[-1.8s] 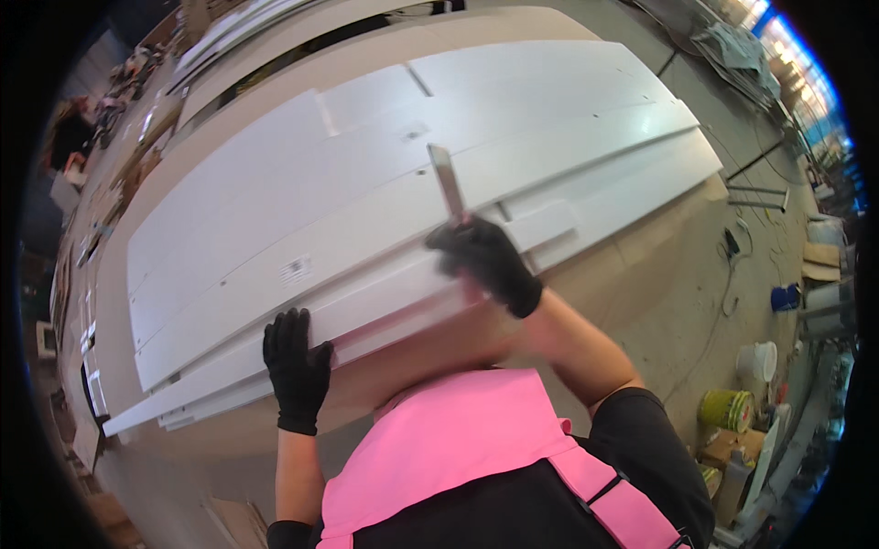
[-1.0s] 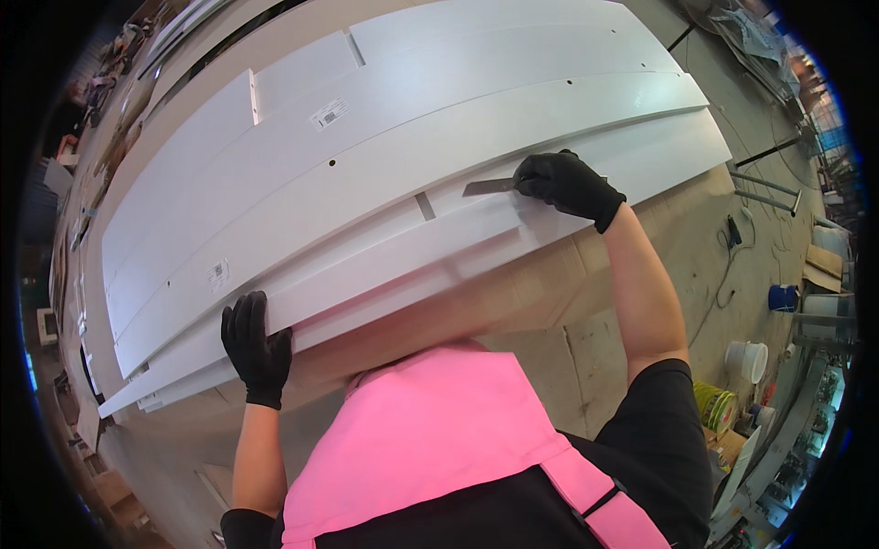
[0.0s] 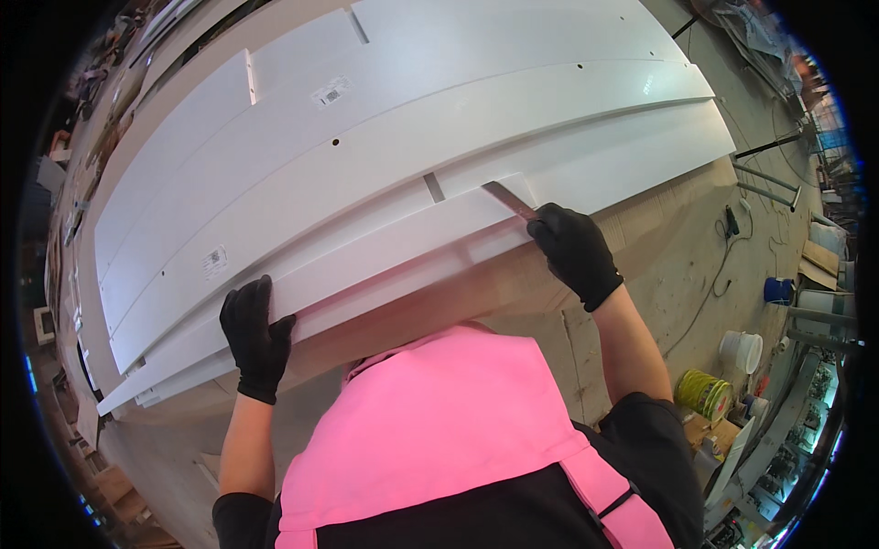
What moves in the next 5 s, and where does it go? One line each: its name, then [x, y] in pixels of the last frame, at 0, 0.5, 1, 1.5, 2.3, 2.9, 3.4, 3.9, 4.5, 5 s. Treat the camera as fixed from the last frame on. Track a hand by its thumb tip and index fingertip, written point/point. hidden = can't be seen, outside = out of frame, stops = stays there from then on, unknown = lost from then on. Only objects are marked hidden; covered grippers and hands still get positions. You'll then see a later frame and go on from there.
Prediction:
utility knife: [530, 215] [520, 215] [521, 212] [592, 195] [581, 192] [442, 244] [419, 253] [383, 278] [280, 327] [234, 359]
long narrow white strip: [299, 287] [354, 262] [367, 259] [397, 243] [416, 237] [447, 225] [442, 225] [409, 248] [311, 300] [319, 292]
left hand: [296, 314]/[267, 279] [397, 275]/[379, 227] [313, 311]/[283, 270] [287, 317]/[259, 277] [307, 317]/[286, 271] [347, 302]/[330, 253] [269, 338]/[247, 300] [226, 371]/[203, 335] [222, 298]/[240, 301] [252, 290]/[278, 302]
right hand: [541, 232]/[539, 232] [530, 227]/[532, 229] [522, 223]/[529, 230] [591, 202]/[593, 213] [581, 206]/[580, 212] [454, 259]/[461, 266] [425, 267]/[436, 270] [390, 298]/[396, 302] [289, 347]/[296, 347] [249, 374]/[251, 373]

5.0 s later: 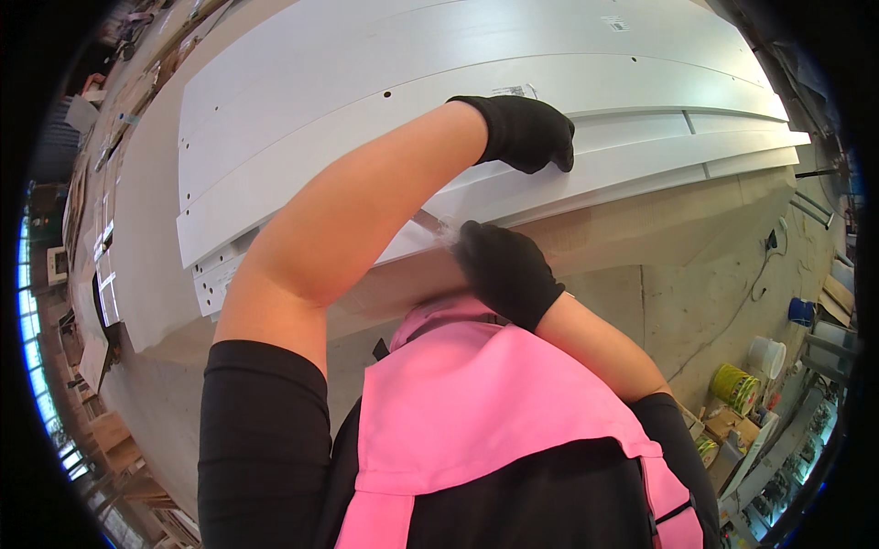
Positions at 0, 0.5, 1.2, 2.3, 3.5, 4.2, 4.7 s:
utility knife: [448, 236] [547, 264] [653, 215] [654, 206] [748, 179] [699, 140] [685, 55]
long narrow white strip: [659, 155] [656, 155] [609, 148] [531, 165] [679, 128] [610, 149] [593, 41]
left hand: [535, 146]/[564, 166] [536, 184]/[550, 171] [319, 216]/[319, 193] [375, 260]/[340, 211] [608, 163]/[600, 115] [631, 173]/[620, 129] [592, 61]/[590, 19]
right hand: [471, 255]/[473, 255] [563, 274]/[566, 285] [659, 230]/[640, 186] [656, 217]/[636, 186] [749, 184]/[739, 165] [701, 160]/[696, 124] [688, 67]/[682, 40]

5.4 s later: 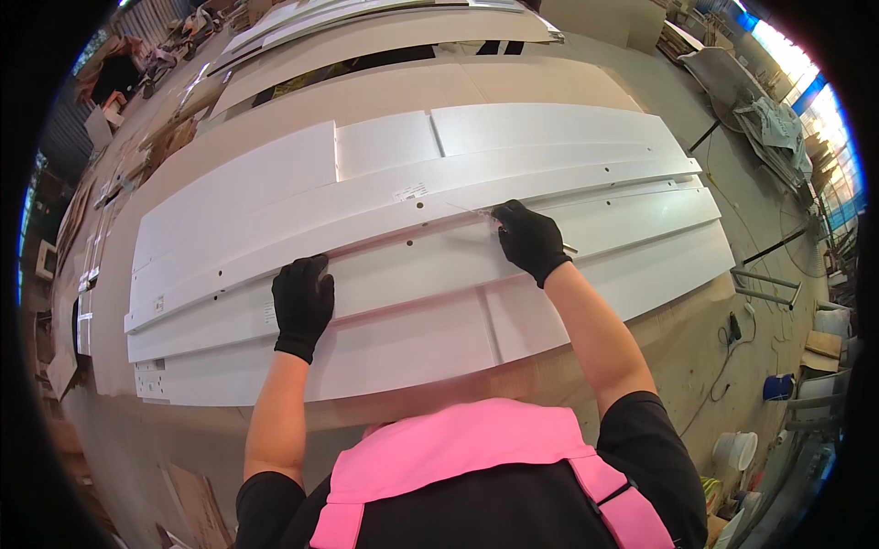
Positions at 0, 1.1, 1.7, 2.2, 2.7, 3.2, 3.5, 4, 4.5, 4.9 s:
utility knife: [497, 220] [506, 292] [516, 284] [555, 343] [547, 328] [561, 302] [544, 256] [490, 278] [493, 265] [518, 261]
long narrow white strip: [419, 206] [413, 205] [413, 205] [413, 205] [413, 205] [374, 273] [364, 305] [347, 319] [360, 322] [385, 309]
long white plank: [419, 268] [419, 268] [436, 253] [419, 333] stops
left hand: [326, 279]/[323, 264] [396, 312]/[394, 270] [371, 303]/[393, 270] [388, 394]/[400, 347] [350, 286]/[348, 246] [370, 294]/[364, 259] [365, 321]/[359, 286] [316, 319]/[316, 308] [314, 317]/[316, 314] [178, 339]/[168, 331]
right hand: [506, 227]/[500, 217] [500, 288]/[491, 272] [505, 287]/[490, 272] [542, 345]/[540, 349] [537, 347]/[530, 332] [547, 325]/[544, 297] [538, 278]/[530, 239] [500, 298]/[485, 269] [499, 284]/[497, 268] [526, 278]/[519, 258]

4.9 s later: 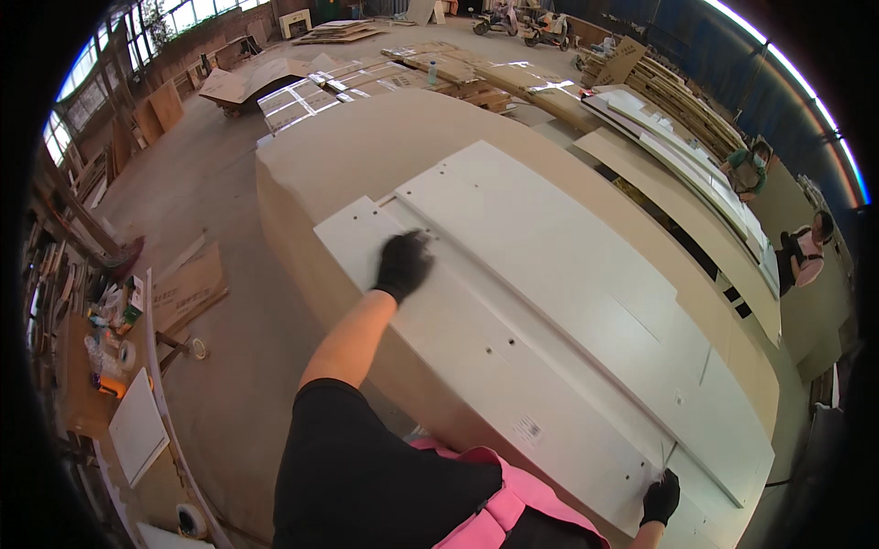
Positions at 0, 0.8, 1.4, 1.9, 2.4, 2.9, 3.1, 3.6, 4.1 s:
utility knife: [663, 474] [647, 395] [645, 403] [633, 394] [667, 342] [662, 347] [661, 348] [665, 375] [656, 387]
long narrow white strip: [597, 432] [530, 375] stops
long wide white panel: [659, 388] [659, 388] [659, 388] [659, 388] [659, 388] [640, 394] [640, 393] [614, 377] [604, 380]
left hand: [430, 258]/[426, 240] [382, 218]/[372, 217] [412, 201]/[406, 201] [406, 203]/[408, 184] [447, 175]/[445, 159] [442, 171]/[441, 157] [443, 171]/[441, 157] [436, 170]/[427, 158] [425, 179]/[419, 164]
right hand: [656, 486]/[665, 472] [636, 410]/[654, 383] [633, 418]/[652, 389] [620, 408]/[640, 384] [659, 341]/[665, 344] [653, 346]/[655, 358] [652, 344]/[656, 357] [656, 377]/[659, 384] [650, 391]/[655, 392]

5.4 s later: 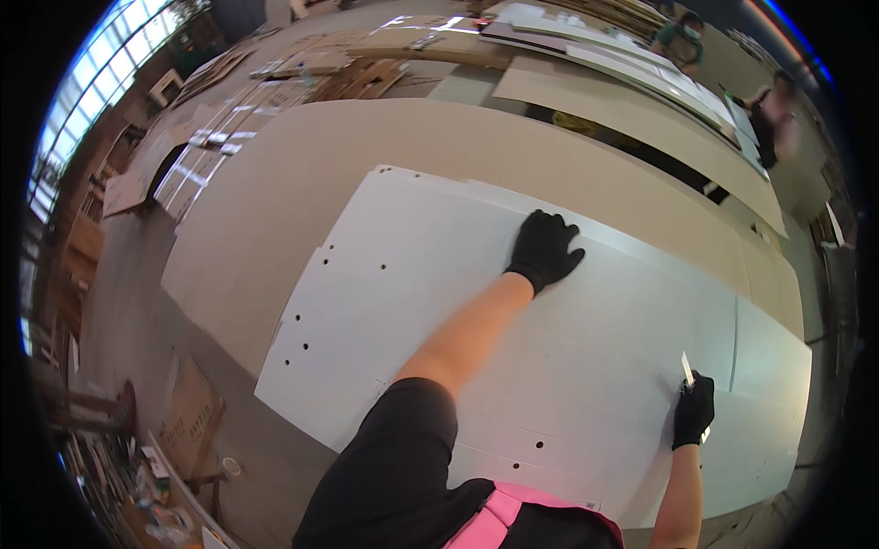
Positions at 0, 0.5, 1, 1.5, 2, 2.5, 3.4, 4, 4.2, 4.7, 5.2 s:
utility knife: [689, 383] [688, 352] [685, 349] [685, 344] [695, 375] [695, 371] [648, 449] outside outside outside outside
long wide white panel: [625, 388] [625, 388] [625, 388] [625, 388] [619, 397] [628, 399] [670, 404] hidden hidden hidden hidden
short white board: [543, 257] [541, 257] [541, 261] [542, 251] [551, 237] [551, 237] [551, 237] [551, 237] hidden hidden hidden
left hand: [579, 250]/[571, 234] [583, 237]/[580, 215] [376, 201]/[347, 192] [381, 195]/[360, 176] [295, 286]/[300, 279] [307, 293]/[310, 274] [541, 385]/[567, 353] [618, 511]/[650, 501] [614, 535]/[638, 532] outside outside
right hand: [689, 386]/[694, 375] [675, 361]/[689, 348] [673, 355]/[687, 343] [675, 350]/[689, 338] [692, 379]/[696, 375] [690, 378]/[694, 364] [644, 443]/[656, 432] outside/[590, 547] outside outside outside

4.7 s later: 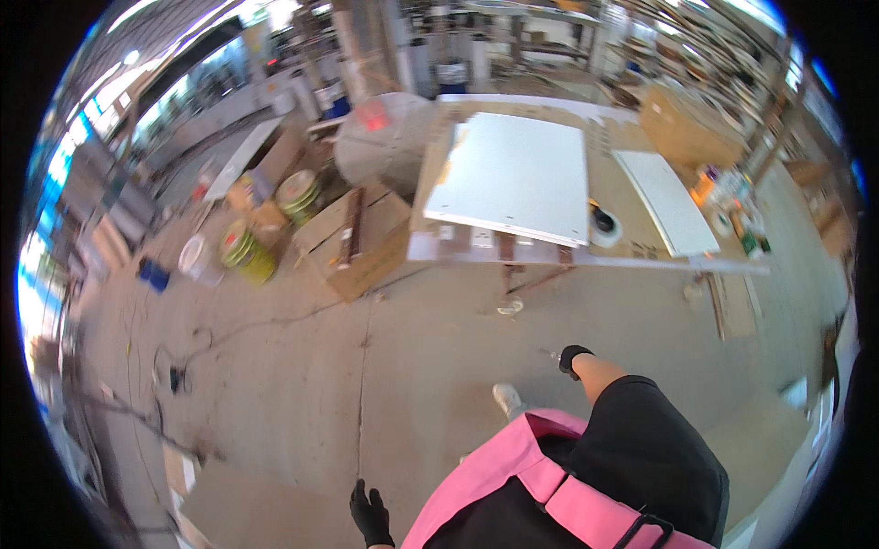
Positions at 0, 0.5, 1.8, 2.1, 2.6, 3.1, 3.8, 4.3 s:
utility knife: [558, 357] [589, 309] [590, 197] [615, 183] [676, 194] [686, 222] [682, 235] [588, 189]
stack of white panels with yellow tape: [514, 178] [514, 178] [529, 169] [563, 166] [640, 176] [632, 196] [632, 177] [632, 177]
left hand: [375, 491]/[361, 482] [479, 358]/[473, 345] [420, 194]/[420, 216] [459, 198]/[465, 214] [570, 211]/[573, 228] [597, 253]/[592, 263] [546, 226]/[545, 228] [493, 201]/[498, 206]
right hand: [568, 373]/[569, 370] [585, 316]/[585, 324] [581, 197]/[581, 202] [610, 180]/[609, 187] [670, 192]/[671, 197] [682, 221]/[682, 222] [675, 229]/[673, 227] [583, 189]/[575, 191]

